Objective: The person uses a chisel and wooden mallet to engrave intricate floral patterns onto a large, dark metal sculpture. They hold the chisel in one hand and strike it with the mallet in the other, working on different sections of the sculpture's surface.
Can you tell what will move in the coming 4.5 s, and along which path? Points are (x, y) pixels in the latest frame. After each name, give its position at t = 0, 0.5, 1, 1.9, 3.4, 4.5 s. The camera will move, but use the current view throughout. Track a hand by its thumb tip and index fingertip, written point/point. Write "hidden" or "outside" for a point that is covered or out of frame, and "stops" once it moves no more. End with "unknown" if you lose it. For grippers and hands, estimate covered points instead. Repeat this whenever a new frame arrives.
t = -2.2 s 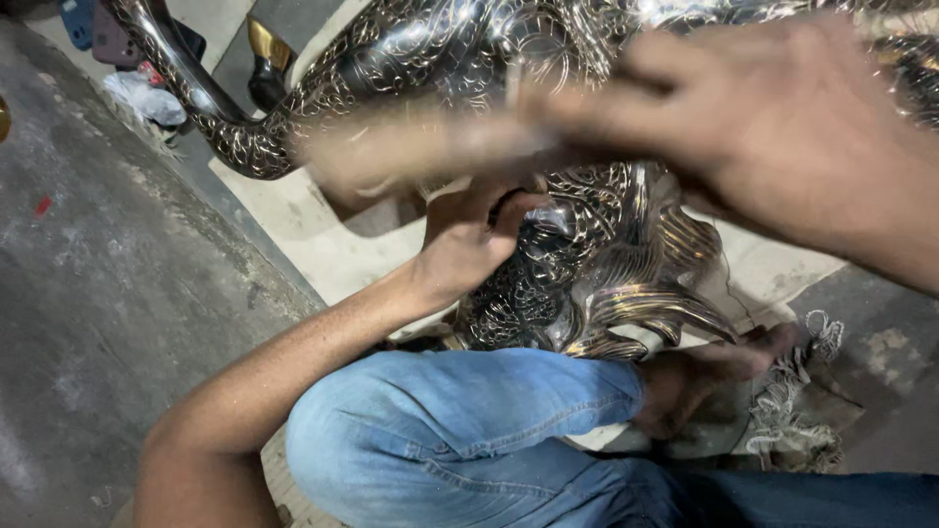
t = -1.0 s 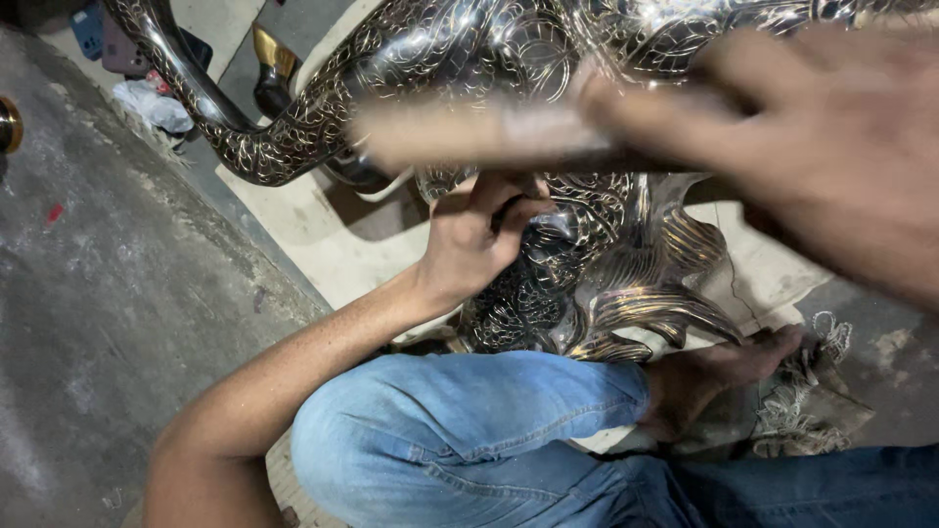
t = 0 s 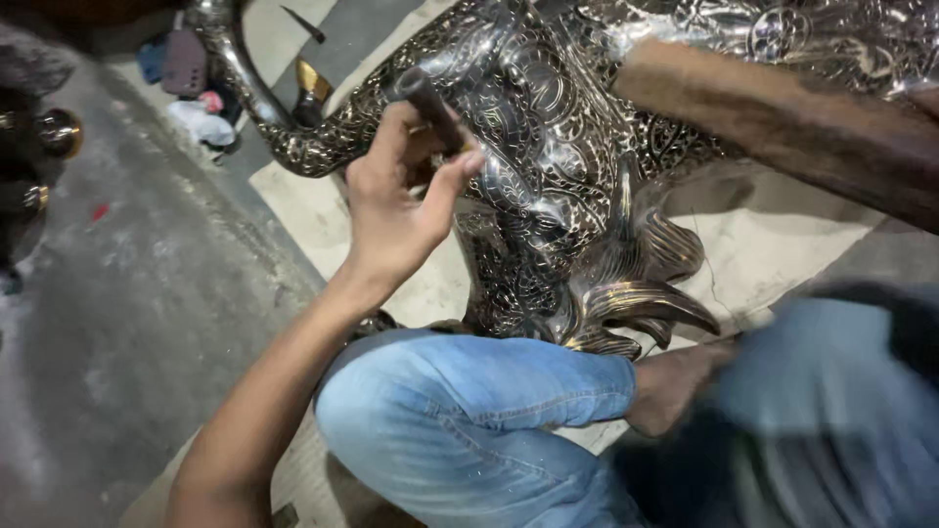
wooden stick mallet: (785, 125) (695, 118) (707, 148) (460, 169) (493, 182) (501, 180)
metal chisel: (437, 114) (404, 282) (496, 178) (519, 230) (513, 242) (525, 238)
left hand: (472, 151)/(451, 126) (466, 293)/(421, 268) (522, 184)/(511, 176) (532, 213)/(520, 217) (492, 236)/(521, 203) (529, 223)/(526, 207)
right hand: (858, 240)/(876, 91) (737, 219)/(749, 116) (745, 249)/(763, 151) (660, 186)/(565, 138) (644, 180)/(571, 159) (638, 169)/(570, 145)

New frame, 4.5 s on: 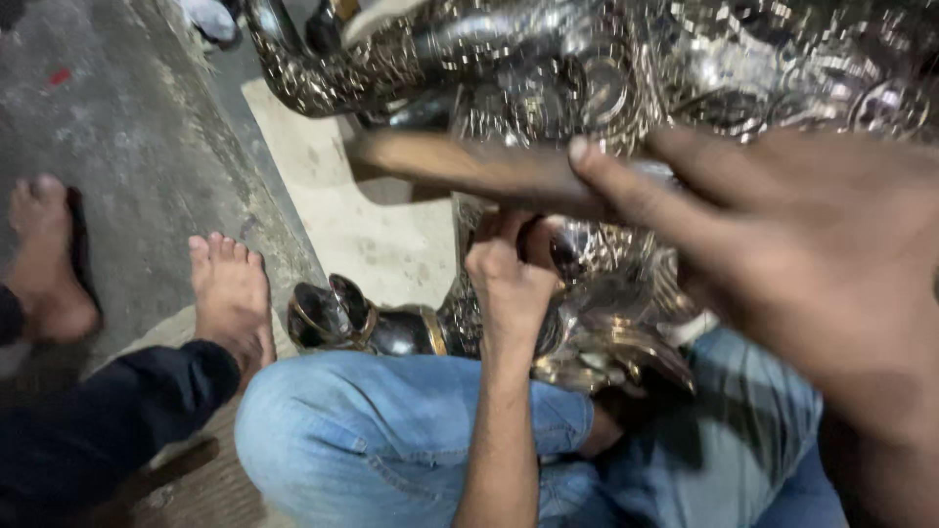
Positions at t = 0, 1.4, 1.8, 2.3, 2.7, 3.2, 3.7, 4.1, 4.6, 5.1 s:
wooden stick mallet: (521, 176) (505, 166) (514, 185) (531, 189) (518, 190) (506, 195) (477, 154) (523, 204) (495, 194) (485, 170)
right hand: (670, 208)/(607, 162) (632, 206)/(589, 141) (651, 200)/(593, 170) (665, 210)/(605, 171) (692, 223)/(633, 162) (662, 216)/(579, 169) (650, 213)/(570, 144) (677, 219)/(608, 193) (656, 204)/(590, 168) (672, 193)/(586, 171)

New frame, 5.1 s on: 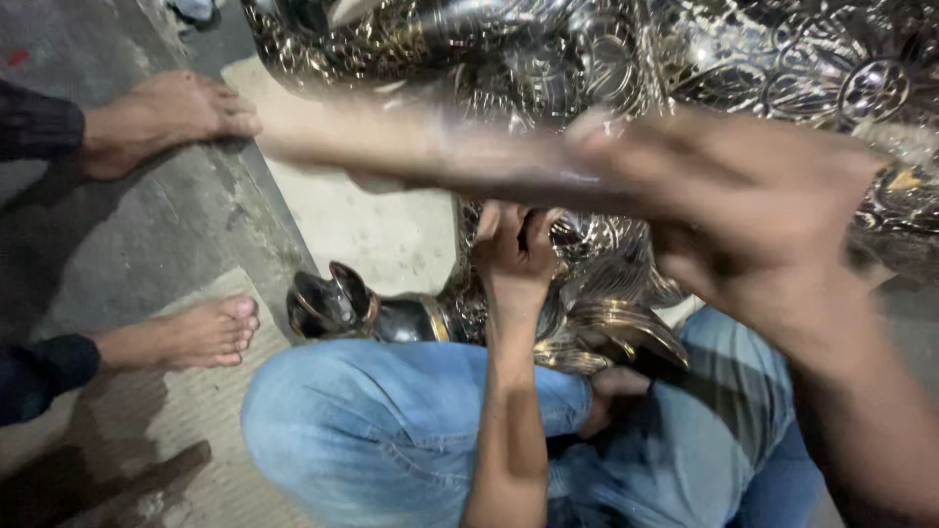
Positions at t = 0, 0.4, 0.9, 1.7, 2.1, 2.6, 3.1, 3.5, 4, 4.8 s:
wooden stick mallet: (484, 154) (477, 176) (464, 162) (470, 200) (491, 203) (507, 213) (518, 203) (485, 221) (483, 200) (512, 207)
metal chisel: (525, 227) (523, 237) (523, 231) (524, 243) (525, 244) (527, 249) (526, 240) (529, 237) stops
left hand: (533, 203)/(528, 180) (536, 210)/(539, 199) (534, 204)/(532, 188) (535, 214)/(536, 201) (543, 213)/(535, 200) (540, 217)/(546, 202) (541, 207)/(531, 192) (556, 201)/(537, 184) (548, 196)/(546, 185) (553, 190)/(550, 183)
right hand: (668, 175)/(586, 153) (646, 181)/(581, 151) (639, 171)/(564, 149) (603, 222)/(553, 171) (627, 197)/(563, 176) (632, 207)/(579, 184) (652, 209)/(582, 176) (610, 238)/(556, 189) (609, 197)/(552, 183) (618, 209)/(559, 184)

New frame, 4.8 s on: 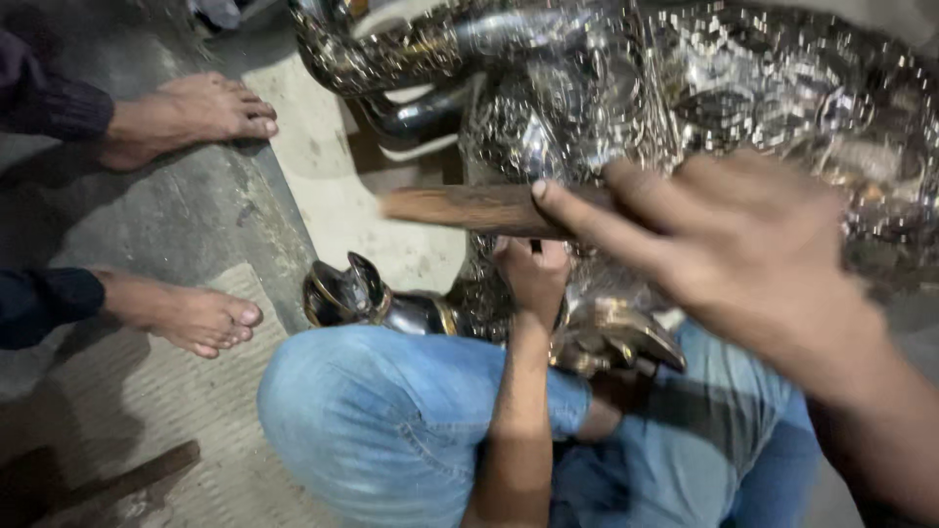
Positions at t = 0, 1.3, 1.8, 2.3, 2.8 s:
wooden stick mallet: (521, 210) (511, 223) (482, 212) (494, 211) (510, 219)
right hand: (619, 215)/(566, 189) (609, 223)/(545, 201) (589, 216)/(541, 186) (640, 218)/(568, 197) (630, 229)/(561, 210)

